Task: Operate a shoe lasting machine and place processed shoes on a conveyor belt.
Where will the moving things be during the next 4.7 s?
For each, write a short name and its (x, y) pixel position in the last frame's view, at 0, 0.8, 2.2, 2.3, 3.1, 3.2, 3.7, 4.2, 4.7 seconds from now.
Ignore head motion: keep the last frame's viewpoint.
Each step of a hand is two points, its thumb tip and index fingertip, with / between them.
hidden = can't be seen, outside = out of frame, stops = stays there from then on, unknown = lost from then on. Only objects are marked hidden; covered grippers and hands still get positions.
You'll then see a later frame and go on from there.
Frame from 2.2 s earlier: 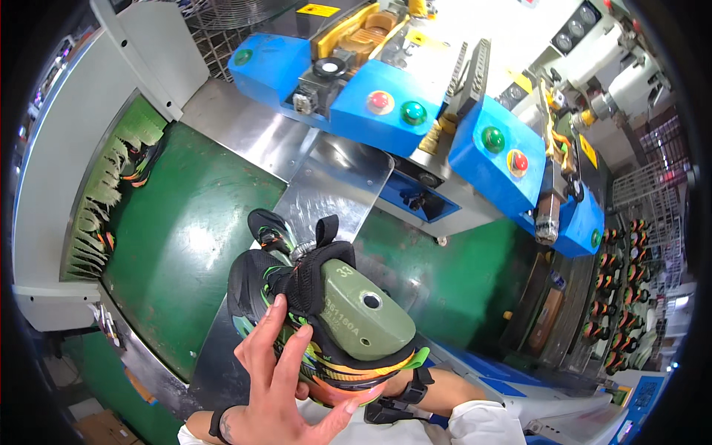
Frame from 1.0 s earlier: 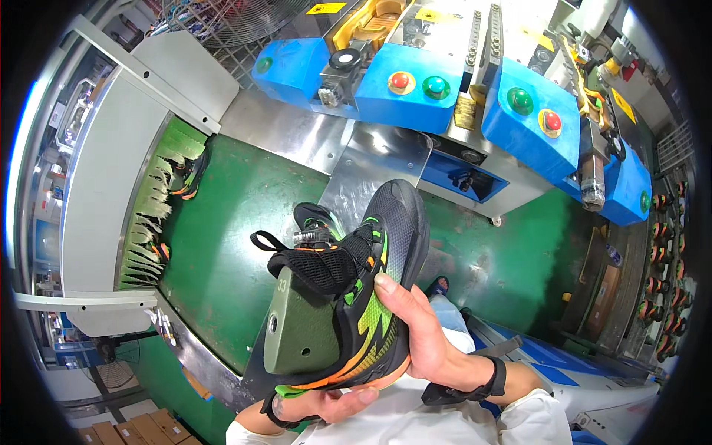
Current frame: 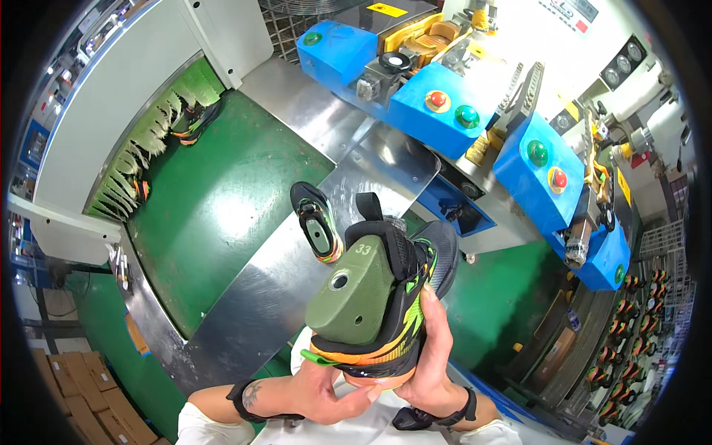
black sneaker on green last: (380, 298) (384, 284) (399, 273) (401, 276) (396, 275) (400, 273) (379, 291) (262, 270) (266, 260)
left hand: (371, 392)/(380, 355) (373, 379)/(360, 317) (372, 370)/(354, 298) (372, 373)/(356, 301) (367, 369)/(350, 300) (366, 370)/(352, 299) (326, 346)/(320, 268) (275, 291)/(246, 269) (261, 286)/(254, 261)
right hand: (430, 291)/(397, 278) (434, 285)/(402, 268) (447, 284)/(411, 263) (448, 284)/(421, 263) (453, 280)/(411, 261) (456, 280)/(412, 260) (390, 295)/(383, 272) (346, 272)/(371, 240) (326, 260)/(335, 245)

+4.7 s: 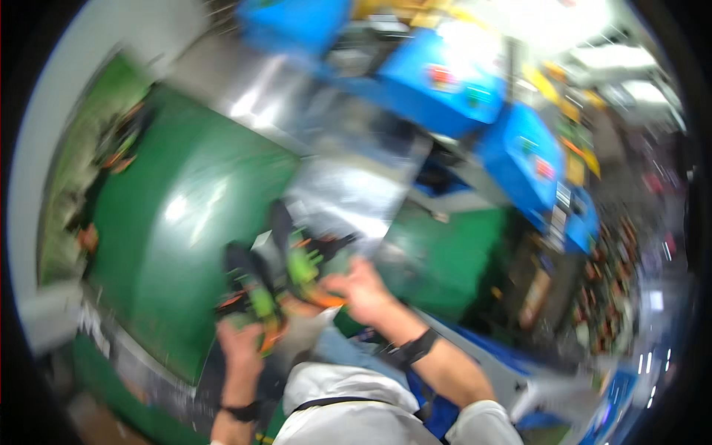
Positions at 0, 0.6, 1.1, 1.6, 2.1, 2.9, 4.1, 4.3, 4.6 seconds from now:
black sneaker on green last: (251, 298) (470, 435) (501, 436) hidden hidden hidden hidden hidden hidden
black sneaker on green last: (309, 261) outside outside hidden hidden hidden hidden hidden hidden
black sneaker on green last: (86, 236) (86, 236) (86, 236) (86, 236) (86, 236) (305, 225) (573, 232) (578, 242) (586, 185)
black sneaker on green last: hidden hidden hidden hidden hidden hidden (573, 134) (587, 130) (629, 173)
left hand: (259, 329)/(238, 301) (460, 431)/(483, 406) (484, 440)/(508, 429) (341, 323)/(348, 300) (173, 330)/(160, 330) (182, 294)/(160, 279) (551, 124)/(546, 111) (562, 120)/(561, 113) (588, 191)/(557, 150)
right hand: (325, 285)/(325, 261) outside outside (456, 372)/(461, 363) (122, 251)/(103, 226) (328, 249)/(329, 230) (582, 215)/(572, 203) (591, 216)/(582, 205) (600, 185)/(588, 176)

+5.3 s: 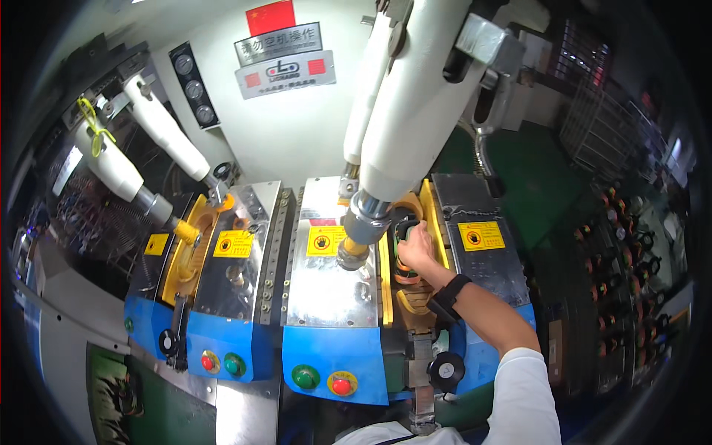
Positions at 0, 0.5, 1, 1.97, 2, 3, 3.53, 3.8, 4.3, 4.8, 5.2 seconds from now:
black sneaker on green last: hidden hidden (230, 432) hidden hidden hidden hidden hidden hidden hidden outside
black round adjustment knob: (445, 370) (445, 370) (434, 372) (414, 374) (412, 371) (400, 373) (440, 373) stops
white press arm with lever: (412, 111) (412, 111) (412, 111) (412, 111) (412, 111) (412, 111) (412, 111) (429, 86) (380, 100) (340, 69) (390, 103)
left hand: outside (246, 432)/(225, 426) outside/(226, 436) outside/(287, 427) outside/(289, 428) (285, 372)/(293, 363) (274, 213)/(253, 138) outside (232, 22)/(241, 10) outside (256, 384)/(239, 354)
right hand: (406, 242)/(421, 228) (403, 248)/(418, 225) (412, 379)/(395, 364) (406, 384)/(402, 376) (404, 375)/(404, 367) (394, 395)/(387, 384) (484, 237)/(509, 197) (433, 171)/(447, 182) (438, 169)/(439, 189) (386, 126)/(388, 135) (317, 336)/(322, 292)

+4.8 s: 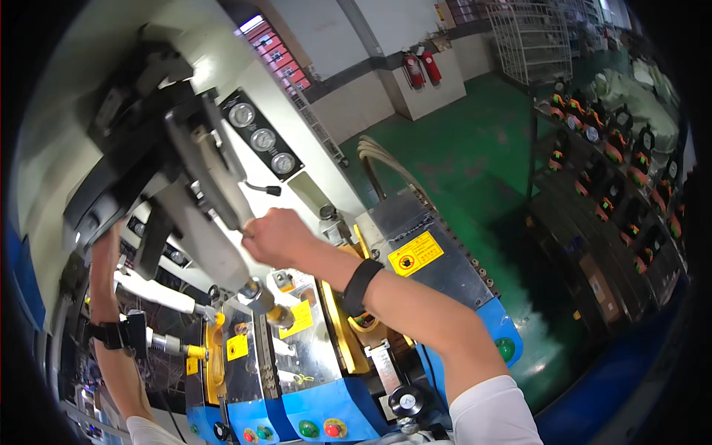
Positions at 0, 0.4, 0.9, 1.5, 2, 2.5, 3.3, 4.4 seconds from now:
white press arm with lever: (200, 222) (212, 248) hidden hidden hidden hidden hidden hidden
left hand: (115, 210)/(116, 205) (271, 436)/(253, 418) outside outside outside unknown
right hand: (247, 240)/(259, 240) (267, 394)/(253, 366) outside outside outside unknown

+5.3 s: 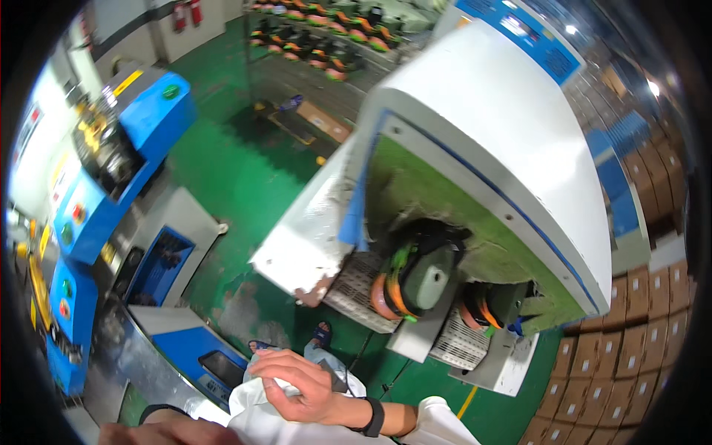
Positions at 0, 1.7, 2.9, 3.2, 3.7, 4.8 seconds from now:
black sneaker on green last: outside outside outside (148, 439) (79, 323) (39, 284)
right hand: (266, 377)/(263, 364) (156, 434)/(157, 434) unknown

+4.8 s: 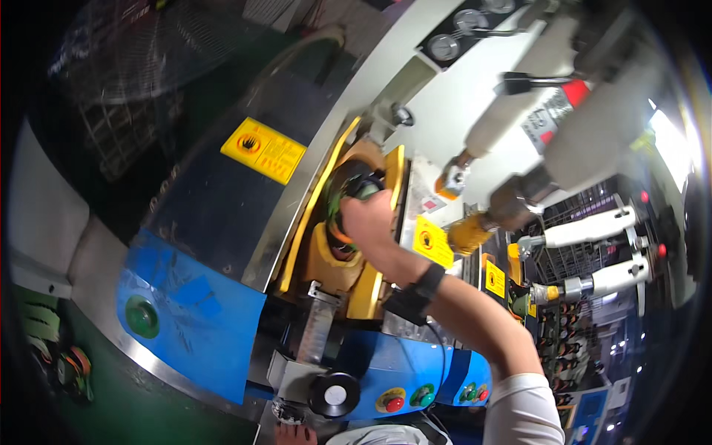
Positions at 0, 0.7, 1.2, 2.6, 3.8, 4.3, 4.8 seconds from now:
black sneaker on green last: (518, 300) hidden hidden hidden (500, 289) (516, 303) outside
black sneaker on green last: (354, 209) (390, 212) stops
black sneaker on green last: hidden hidden hidden outside (528, 376) (534, 386) (510, 297)
left hand: (309, 428)/(305, 428) (308, 417)/(304, 413) outside outside (513, 308)/(500, 286) (529, 316)/(528, 301) outside
right hand: (353, 200)/(369, 197) (414, 417)/(432, 383) unknown

